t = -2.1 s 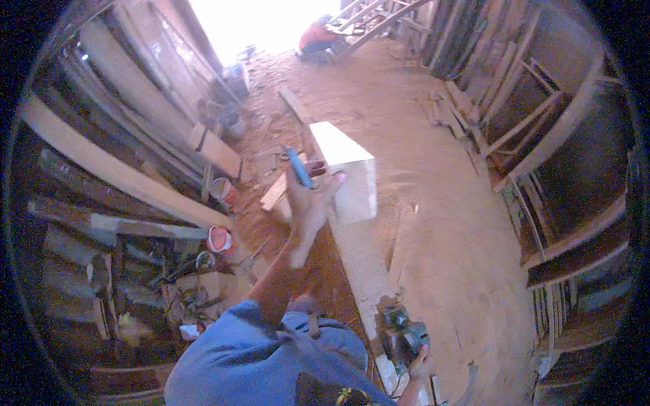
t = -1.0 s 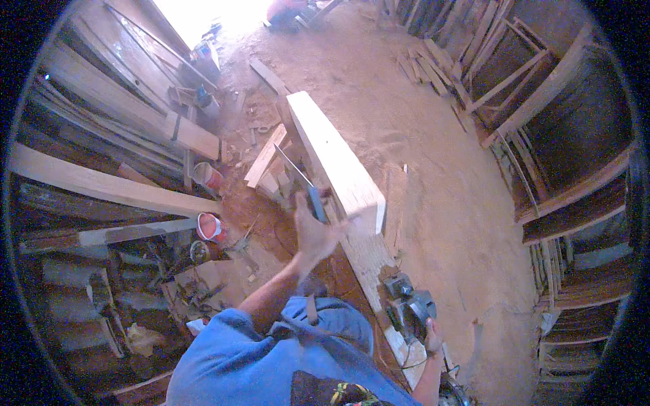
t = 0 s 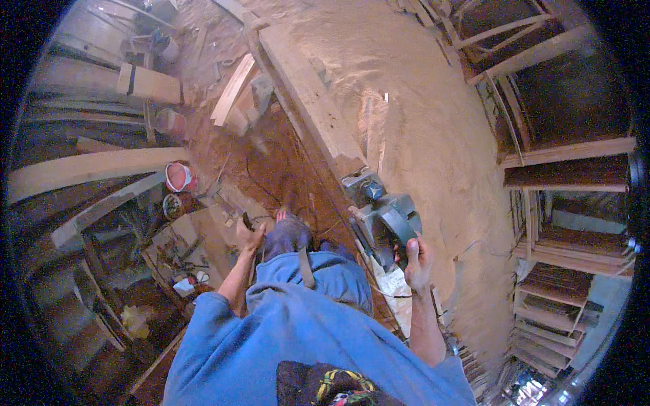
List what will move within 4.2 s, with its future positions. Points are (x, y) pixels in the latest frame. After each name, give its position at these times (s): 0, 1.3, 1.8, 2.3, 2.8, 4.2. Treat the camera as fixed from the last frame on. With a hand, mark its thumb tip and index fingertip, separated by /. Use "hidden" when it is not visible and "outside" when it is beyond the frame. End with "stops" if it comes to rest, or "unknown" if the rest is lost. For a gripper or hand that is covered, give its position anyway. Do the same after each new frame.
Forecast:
teal electric hand planer: (384, 218) (360, 133) (382, 174) (402, 219) (387, 197) (376, 144)
metal try square: (248, 222) (243, 248) (243, 248) (249, 248) (256, 268) (263, 261)
left hand: (264, 220)/(243, 212) (257, 243)/(245, 248) (258, 243)/(252, 252) (264, 244)/(253, 248) (271, 264)/(258, 267) (273, 257)/(266, 262)
right hand: (413, 239)/(399, 234) (391, 117)/(380, 125) (416, 165)/(398, 176) (433, 238)/(423, 244) (424, 196)/(406, 210) (407, 150)/(397, 153)

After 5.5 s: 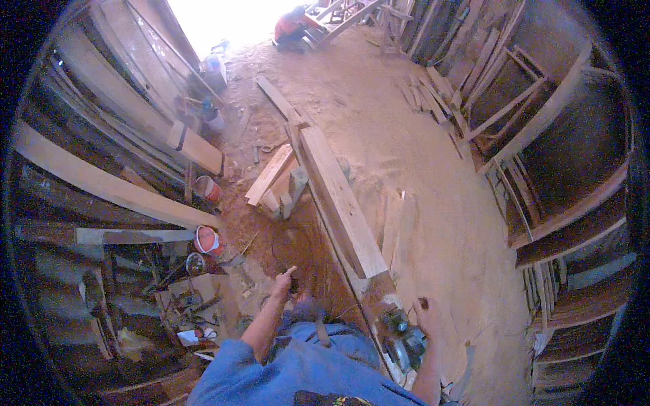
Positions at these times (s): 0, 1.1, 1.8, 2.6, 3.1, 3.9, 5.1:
squared wooden beam: (341, 198) (357, 220) (351, 214) (354, 206) (363, 227) (341, 200) (339, 202)
metal try square: (291, 284) (309, 213) (272, 233) (365, 248) outside outside outside
left hand: (294, 266)/(297, 272) (312, 244)/(307, 230) (293, 251)/(277, 245) (346, 308)/(347, 292) (364, 296)/(367, 267) (343, 252)/(342, 221) (392, 378)/(392, 364)
right hand: (413, 302)/(420, 301) (410, 272)/(425, 256) (389, 296)/(411, 268) (363, 284)/(357, 272) outside outside outside

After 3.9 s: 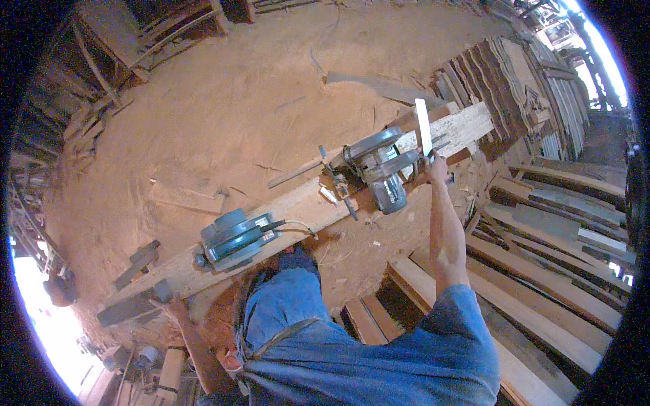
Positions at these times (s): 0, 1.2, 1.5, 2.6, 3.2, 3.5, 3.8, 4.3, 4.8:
teal electric hand planer: (236, 240) (236, 240) (233, 238) (245, 292) (251, 287) (249, 286) (250, 286) (255, 281) (241, 295)
metal try square: (425, 134) (409, 142) stops
small white wax stick: (327, 194) (327, 194) (324, 194) (218, 290) (218, 273) (222, 264) (221, 244) (226, 237) (228, 255)
left hand: (174, 293)/(150, 298) (267, 268)/(257, 258) (254, 225)/(256, 227) (239, 311)/(240, 305) (246, 311)/(244, 304) (246, 312)/(244, 304) (248, 315)/(244, 308) (250, 309)/(245, 301) (240, 317)/(238, 308)
right hand: (422, 156)/(432, 150) (446, 146)/(460, 141) (334, 199)/(335, 188) (227, 289)/(221, 282) (227, 276)/(227, 272) (231, 271)/(231, 264) (226, 243)/(225, 238) (227, 236)/(228, 231) (232, 254)/(230, 249)

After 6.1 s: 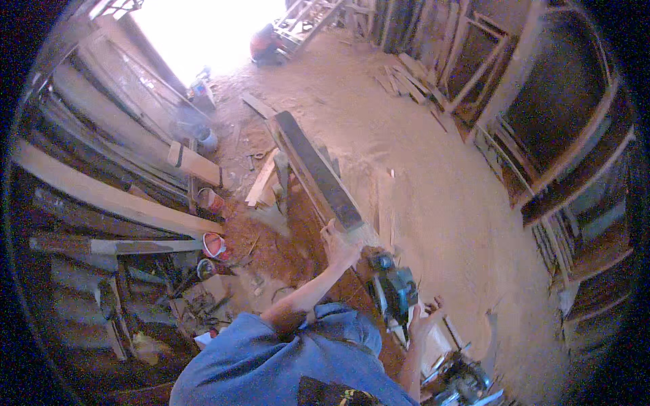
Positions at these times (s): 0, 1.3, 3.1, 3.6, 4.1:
squared wooden beam: (317, 173) (290, 126) (296, 159) (245, 138) (245, 138)
teal electric hand planer: (392, 286) (384, 285) (394, 287) (363, 225) (335, 188)
left hand: (360, 242)/(332, 219) (305, 130)/(279, 133) (346, 235)/(330, 199) (339, 209)/(331, 200) (327, 176)/(318, 170)
right hand: (426, 303)/(433, 299) (410, 279)/(403, 284) (403, 295)/(408, 297) (369, 240)/(381, 234) (341, 180)/(348, 181)

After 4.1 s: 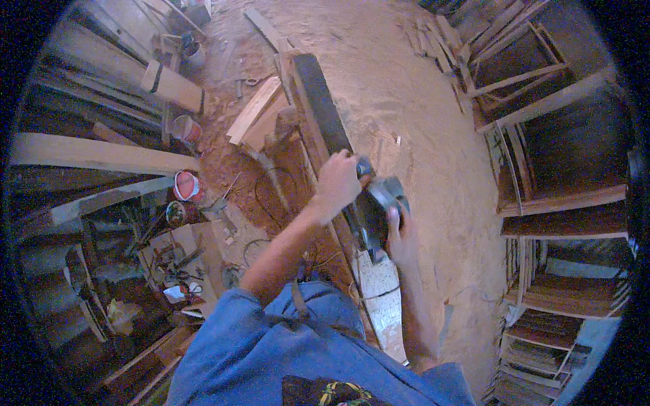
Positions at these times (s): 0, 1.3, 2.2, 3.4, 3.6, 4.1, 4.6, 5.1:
teal electric hand planer: (376, 203) (347, 138) (351, 159) (338, 116) (374, 194) (372, 205) (323, 75) (328, 95)
planer power cord: (376, 295) (364, 261) (322, 259) (320, 236) (318, 273) (324, 278) (322, 204) (317, 215)
left hand: (367, 179)/(356, 164) (362, 290)/(365, 270) (281, 252)/(276, 255) (265, 247)/(266, 252) (272, 246)/(272, 251) (283, 244)/(283, 248) (274, 231)/(274, 232) (268, 239)/(265, 239)
right hand: (392, 207)/(393, 199) (370, 133)/(377, 126) (379, 155)/(382, 149) (361, 107)/(366, 104) (402, 204)/(400, 194) (401, 215)/(400, 207) (342, 61)/(351, 66) (347, 74)/(347, 77)

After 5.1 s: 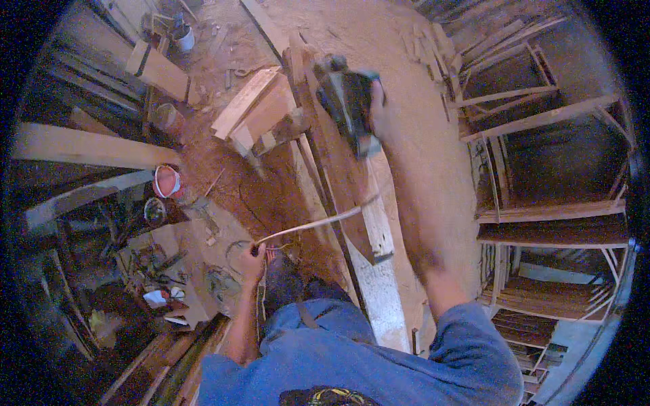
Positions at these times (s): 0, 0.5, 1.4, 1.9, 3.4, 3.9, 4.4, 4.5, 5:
teal electric hand planer: (347, 99) (394, 258) (342, 86) (398, 262) (391, 243) (345, 82) (388, 261) (388, 257) (334, 84)
planer power cord: (317, 222) (336, 297) (321, 212) (331, 295) (324, 289) (321, 209) (323, 298) (325, 296) (312, 218)
left hand: (264, 246)/(260, 245) (293, 260)/(286, 256) (267, 241)/(264, 239) (290, 258)/(285, 252) (278, 258)/(272, 254) (264, 242)/(258, 239) (275, 259)/(269, 254) (279, 259)/(273, 255) (261, 247)/(255, 244)
right hand: (373, 81)/(367, 84) (420, 276)/(410, 267) (365, 75)/(366, 79) (420, 286)/(422, 272) (418, 261)/(417, 247) (373, 69)/(377, 73) (417, 282)/(411, 265) (418, 283)/(412, 267) (369, 96)/(372, 103)

